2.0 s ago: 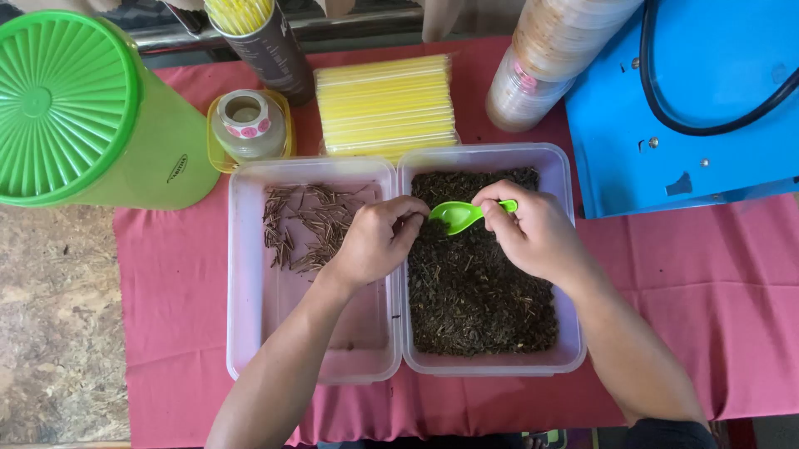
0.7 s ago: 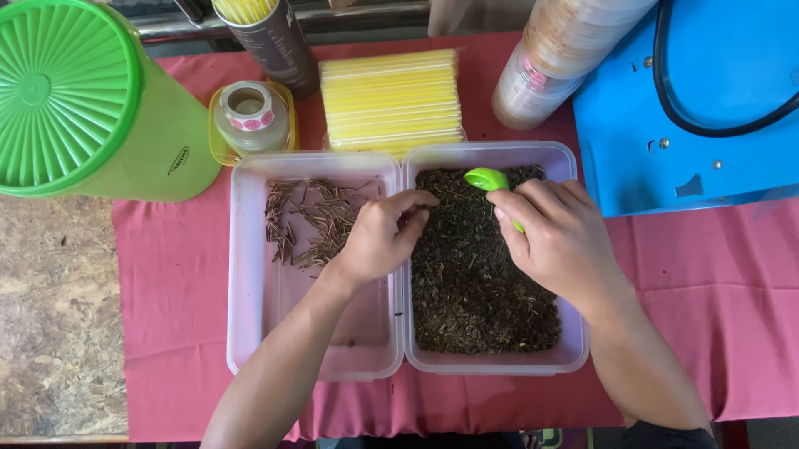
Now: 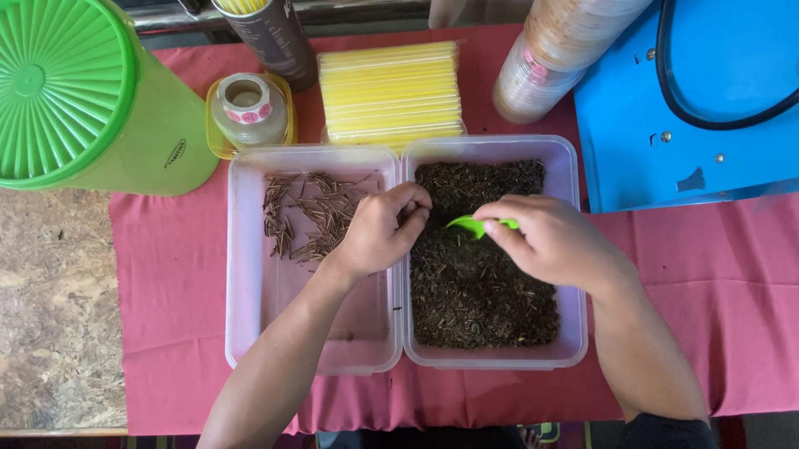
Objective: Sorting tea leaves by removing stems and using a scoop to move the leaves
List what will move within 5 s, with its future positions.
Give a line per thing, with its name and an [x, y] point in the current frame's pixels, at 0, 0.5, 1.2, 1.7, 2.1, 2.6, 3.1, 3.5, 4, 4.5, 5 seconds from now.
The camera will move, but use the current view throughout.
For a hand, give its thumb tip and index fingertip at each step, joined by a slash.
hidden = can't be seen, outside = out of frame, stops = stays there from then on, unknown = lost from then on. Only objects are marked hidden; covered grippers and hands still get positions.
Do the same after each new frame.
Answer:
green plastic scoop: [474, 226] [500, 189] [473, 214] [488, 198] [486, 198] [481, 207] [481, 207] [491, 204] [505, 203] [504, 216] [508, 210]
left hand: [426, 212]/[433, 207] [426, 214]/[433, 207] [425, 214]/[432, 207] [426, 215]/[433, 209] [436, 244]/[432, 241] [447, 280]/[437, 264] [443, 273]/[437, 266] [450, 243]/[454, 244] [432, 218]/[435, 230] [444, 212]/[440, 224] [447, 218]/[443, 228]
right hand: [489, 221]/[472, 215] [515, 199]/[503, 188] [487, 213]/[473, 210] [497, 214]/[487, 212] [501, 201]/[491, 203] [497, 213]/[487, 210] [491, 217]/[485, 207] [507, 209]/[494, 201] [524, 205]/[513, 200] [523, 196]/[517, 209] [532, 193]/[520, 199]

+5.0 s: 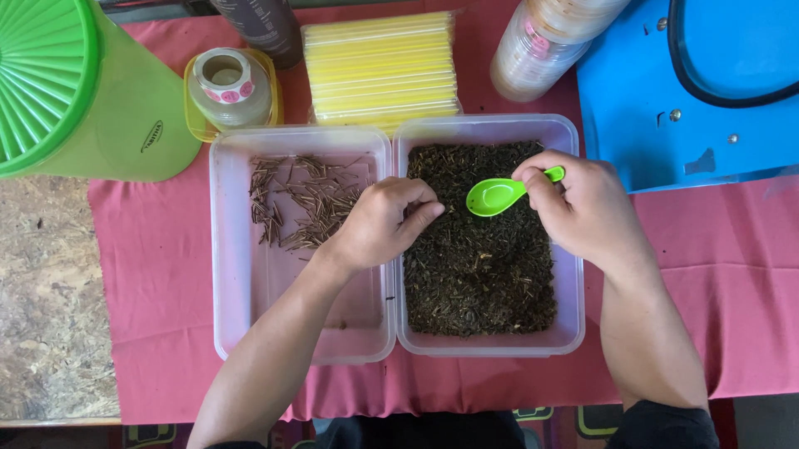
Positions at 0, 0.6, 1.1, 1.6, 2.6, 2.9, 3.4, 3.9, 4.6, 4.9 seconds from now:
green plastic scoop: [503, 193] [536, 173] [528, 214] [503, 230] [499, 227] [487, 236] [494, 205] [485, 203] [483, 206] [495, 198]
right hand: [529, 175]/[516, 182] [558, 170]/[551, 171] [550, 199]/[549, 206] [520, 201]/[527, 229] [515, 206]/[526, 228] [497, 206]/[512, 232] [525, 183]/[518, 197] [518, 178]/[507, 192] [508, 186]/[499, 199] [520, 190]/[517, 207]

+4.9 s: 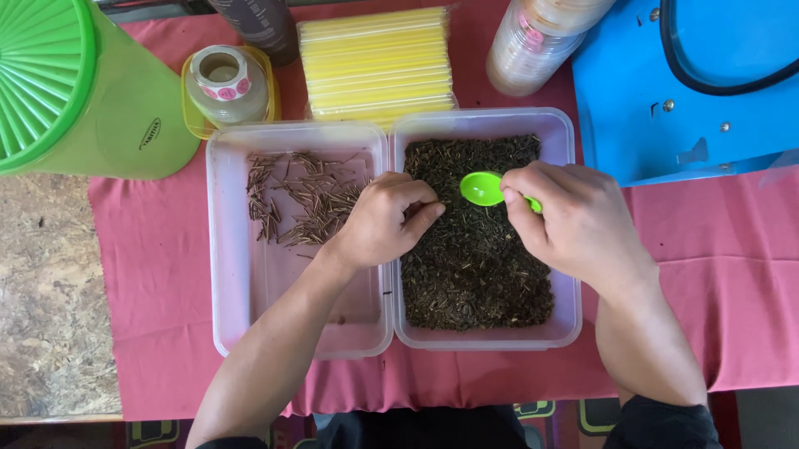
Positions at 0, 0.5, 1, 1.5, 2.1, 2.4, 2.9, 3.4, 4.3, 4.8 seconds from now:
green plastic scoop: [489, 190] [499, 209] [494, 202] [479, 204] [476, 207] [474, 206] [478, 207] [476, 203] [480, 195] [481, 188]
small bunch of brown tea stems: hidden [439, 200] [436, 203] [443, 210] [375, 202] hidden hidden hidden hidden hidden
left hand: [439, 202]/[436, 211] [435, 200]/[434, 211] [432, 202]/[426, 214] [433, 200]/[436, 210] [372, 204]/[374, 206] [325, 204]/[323, 186] [441, 210]/[430, 215] [428, 209]/[432, 213] [427, 211]/[434, 205] [426, 210]/[432, 200]
right hand: [514, 182]/[511, 199] [515, 179]/[519, 206] [511, 175]/[519, 199] [499, 178]/[496, 200] [506, 179]/[493, 190] [505, 176]/[494, 190] [503, 179]/[490, 190] [498, 182]/[489, 196] [500, 187]/[494, 197] [500, 191]/[490, 195]

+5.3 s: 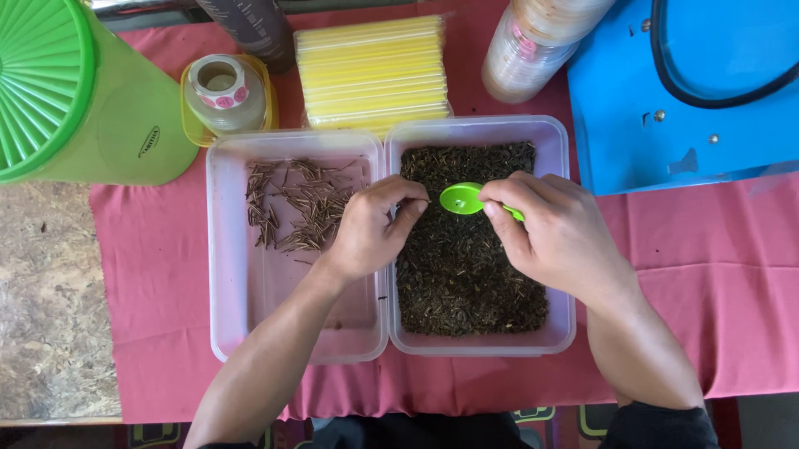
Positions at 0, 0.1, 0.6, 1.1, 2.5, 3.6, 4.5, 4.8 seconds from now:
green plastic scoop: [471, 198] [468, 202] [473, 204] [480, 197] [470, 201] [443, 168] [452, 179] [430, 163]
left hand: [420, 199]/[431, 198] [413, 198]/[424, 197] [312, 211]/[316, 203] [410, 207]/[415, 205] [403, 186]/[411, 191] [395, 185]/[398, 177] stops
right hand: [490, 201]/[479, 201] [487, 204]/[479, 207] [489, 202]/[485, 199] [498, 194]/[494, 193] [480, 197]/[477, 197] [472, 201]/[448, 179] [484, 188]/[466, 182] [467, 179]/[442, 156]

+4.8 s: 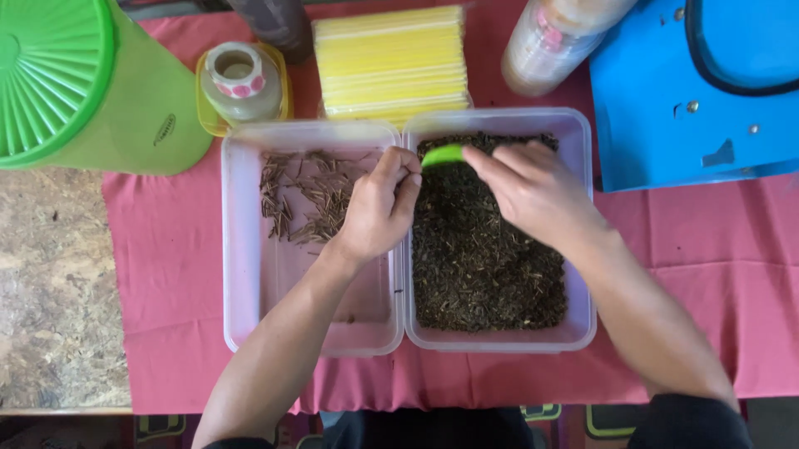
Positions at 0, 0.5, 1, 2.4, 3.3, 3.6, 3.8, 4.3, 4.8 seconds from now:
green plastic scoop: [449, 155] [492, 199] [509, 192] [511, 184] [532, 182] [518, 190] [478, 198] [472, 203] [494, 173]
left hand: [417, 178]/[419, 170] [414, 179]/[418, 172] [417, 181]/[422, 174] [428, 189]/[434, 184] [425, 188]/[430, 188] [424, 187]/[430, 186] stops
right hand: [487, 172]/[462, 147] [510, 201]/[501, 213] [539, 183]/[518, 193] [523, 170]/[521, 185] [547, 171]/[545, 173] [531, 177]/[532, 187] [495, 199]/[482, 202] [483, 192]/[472, 197] [512, 179]/[493, 175]

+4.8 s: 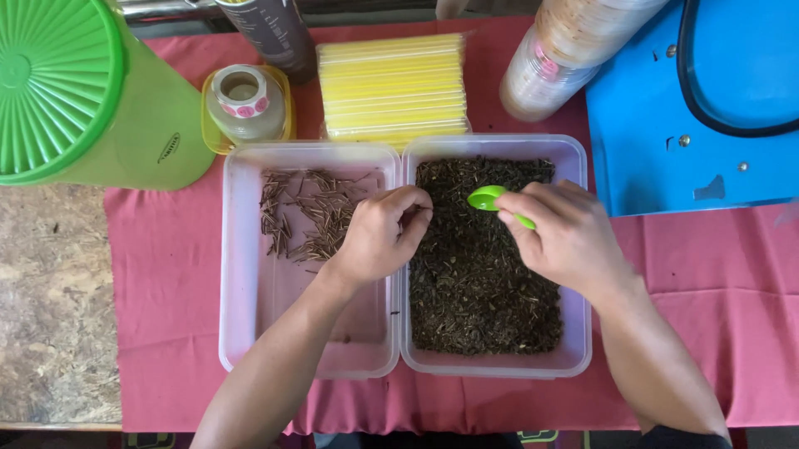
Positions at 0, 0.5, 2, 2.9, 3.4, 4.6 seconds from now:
green plastic scoop: [492, 200] [483, 214] [500, 255] [482, 237] [487, 224] [500, 236]
left hand: [425, 208]/[433, 206] [426, 210]/[432, 206] [426, 213]/[432, 212] [432, 223]/[429, 227] [437, 219]/[426, 230] [431, 237]/[434, 234]
right hand: [509, 206]/[491, 201] [502, 205]/[489, 207] [507, 217]/[515, 243] [495, 209]/[489, 220] [513, 204]/[503, 214] [527, 212]/[521, 234]

